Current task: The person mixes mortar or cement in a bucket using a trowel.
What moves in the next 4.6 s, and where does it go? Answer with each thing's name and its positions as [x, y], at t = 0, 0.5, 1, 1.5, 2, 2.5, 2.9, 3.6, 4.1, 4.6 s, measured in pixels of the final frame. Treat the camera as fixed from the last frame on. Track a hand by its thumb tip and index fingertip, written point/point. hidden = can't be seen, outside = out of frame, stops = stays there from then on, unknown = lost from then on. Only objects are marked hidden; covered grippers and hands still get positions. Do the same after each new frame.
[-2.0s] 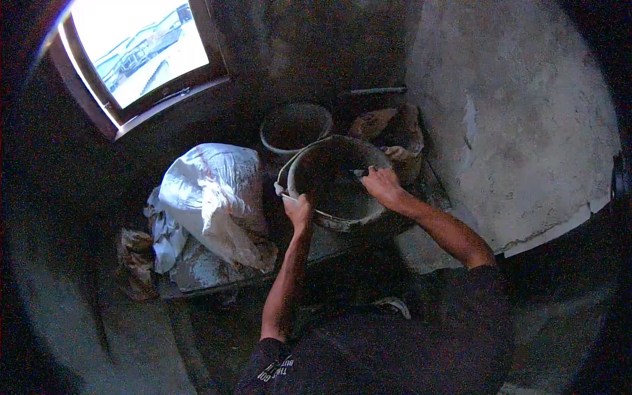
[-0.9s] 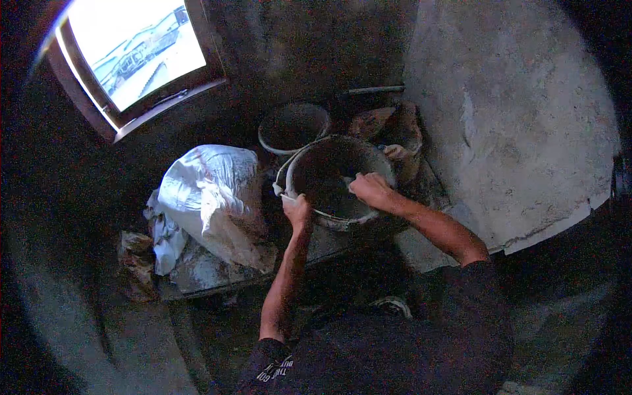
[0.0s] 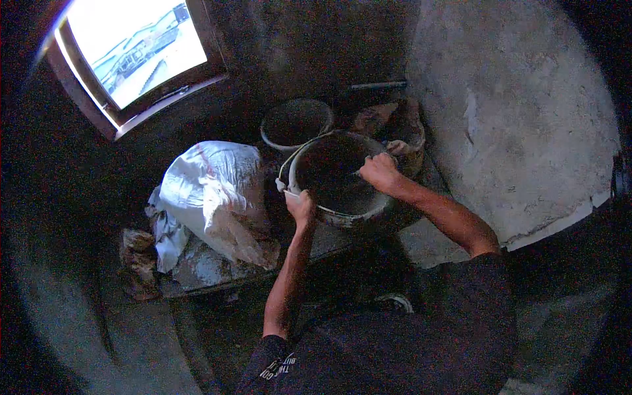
large mortar bucket with wire handle: [343, 179] [341, 178] [342, 179] [342, 178] [344, 179] [354, 182] [356, 186] [355, 185] [354, 185] [350, 184]
mason's trowel: [355, 174] [349, 166] [348, 186] [355, 170] [367, 177] [381, 194] [371, 208] [378, 180] [376, 198] [360, 189]
left hand: [306, 192]/[297, 189] [305, 189]/[298, 189] [307, 189]/[298, 187] [306, 192]/[296, 185] [313, 189]/[300, 183] [318, 190]/[310, 176] [320, 195]/[310, 178] [319, 195]/[309, 179] [318, 194]/[308, 179] [313, 195]/[303, 179]
right hand: [371, 175]/[371, 175] [365, 174]/[365, 173] [366, 189]/[366, 188] [371, 174]/[370, 173] [374, 184]/[377, 180] [387, 202]/[392, 191] [374, 212]/[382, 204] [387, 185]/[386, 181] [380, 199]/[384, 188] [364, 198]/[363, 189]

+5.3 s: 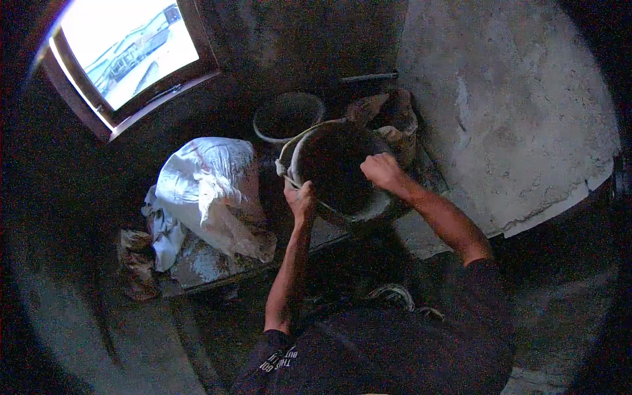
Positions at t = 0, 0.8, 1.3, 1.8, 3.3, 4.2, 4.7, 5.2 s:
mason's trowel: [363, 173] [353, 175] [366, 163] [369, 184] [367, 185] [368, 178] [365, 178] [362, 193]
right hand: [372, 170]/[372, 170] [357, 184]/[357, 175] [375, 170]/[372, 167] [367, 173]/[371, 172] [368, 175]/[370, 173] [380, 186]/[377, 174] [374, 177]/[375, 176] [369, 200]/[369, 189]

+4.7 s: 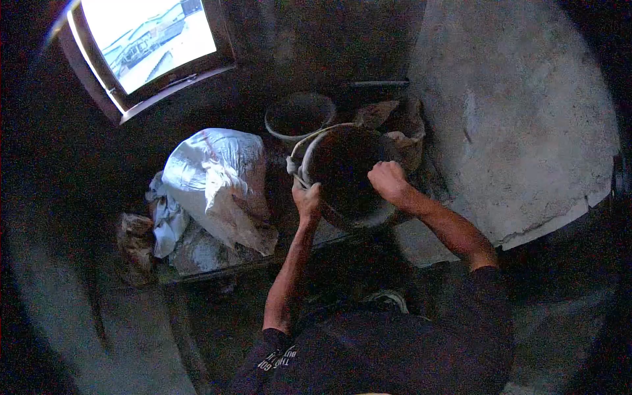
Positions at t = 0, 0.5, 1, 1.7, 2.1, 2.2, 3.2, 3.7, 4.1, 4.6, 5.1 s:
large mortar bucket with wire handle: [354, 176] [356, 176] [351, 175] [347, 175] [353, 178] [355, 178] [351, 178] [342, 175] [334, 169] stops
mason's trowel: [370, 179] [366, 194] [362, 179] [368, 166] [366, 180] [368, 179] [362, 188] [365, 173] [357, 162] [350, 156] [372, 163]
left hand: [317, 184]/[309, 170] [319, 184]/[312, 169] [315, 185]/[303, 170] [312, 186]/[299, 173] [318, 187]/[307, 173] [320, 187]/[309, 171] [316, 191]/[303, 177] [306, 191]/[294, 180] [298, 179]/[287, 172] stops
right hand: [379, 179]/[380, 178] [372, 200]/[373, 190] [379, 192]/[369, 177] [383, 176]/[378, 169] [374, 182]/[377, 181] [374, 179]/[377, 177] [376, 201]/[368, 184] [388, 201]/[381, 181] [385, 192]/[379, 173] [382, 181]/[375, 162] [395, 188]/[395, 171]

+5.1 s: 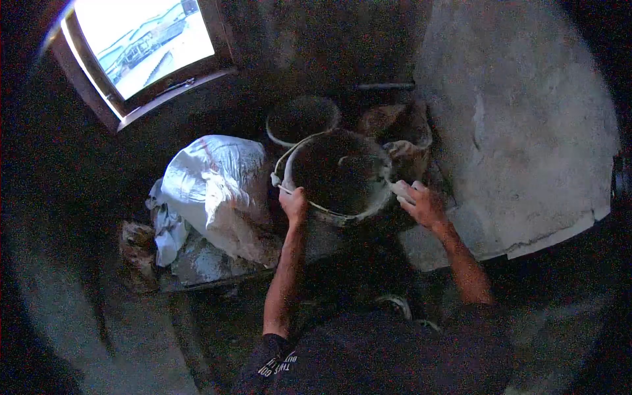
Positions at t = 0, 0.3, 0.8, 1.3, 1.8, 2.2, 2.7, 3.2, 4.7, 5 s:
mason's trowel: [380, 176] [383, 175] [394, 185] [385, 198] [395, 211] [395, 197] [400, 210] [428, 187] [427, 188] [428, 182]
right hand: [403, 202]/[404, 184] [404, 208]/[408, 194] [396, 230]/[406, 216] [393, 236]/[396, 223] [393, 242]/[395, 233] [395, 220]/[400, 210] [401, 235]/[404, 224] [421, 220]/[422, 220] [452, 191]/[452, 185] [448, 183]/[445, 182]

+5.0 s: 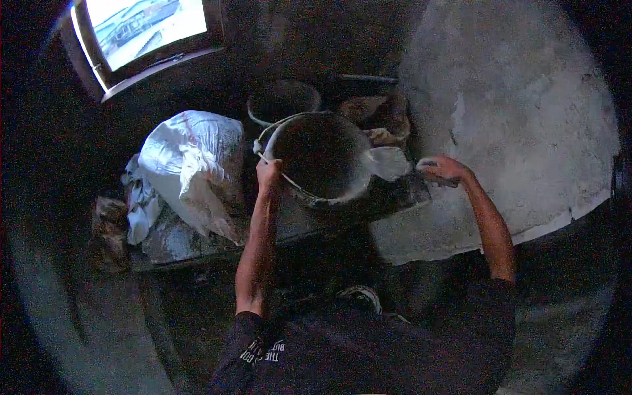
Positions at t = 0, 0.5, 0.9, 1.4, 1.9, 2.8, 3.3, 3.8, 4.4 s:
mason's trowel: [404, 167] [403, 187] [380, 207] [347, 177] [351, 163] [404, 114] [384, 115] [379, 130] [370, 133]
left hand: [279, 160]/[277, 162] [290, 150]/[290, 148] [292, 149]/[291, 147] [288, 160]/[286, 162] [285, 166]/[281, 163] [275, 165]/[272, 166] stops
right hand: [424, 169]/[421, 168] [424, 196]/[425, 195] [399, 223]/[405, 227] [367, 182]/[366, 168] [383, 173]/[384, 155] [416, 119]/[421, 116] [390, 110]/[388, 99] [384, 131]/[385, 122] [373, 132]/[374, 123]

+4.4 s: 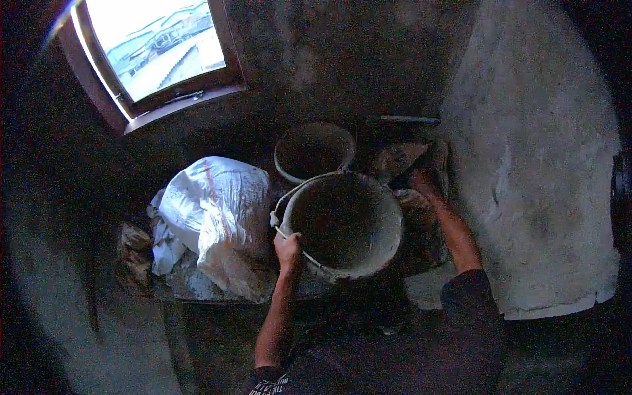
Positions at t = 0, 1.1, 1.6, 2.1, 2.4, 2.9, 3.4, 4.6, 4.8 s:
mason's trowel: [408, 179] [400, 183] [414, 172] [431, 171] [437, 179] [370, 227] [345, 236] [353, 223] [353, 221]
right hand: [411, 178]/[413, 168] [402, 187]/[404, 179] [410, 177]/[412, 173] [439, 177]/[442, 182] [448, 194]/[455, 196] [401, 240]/[404, 227] [364, 244]/[361, 230] [372, 232]/[369, 229] [372, 231]/[369, 227]

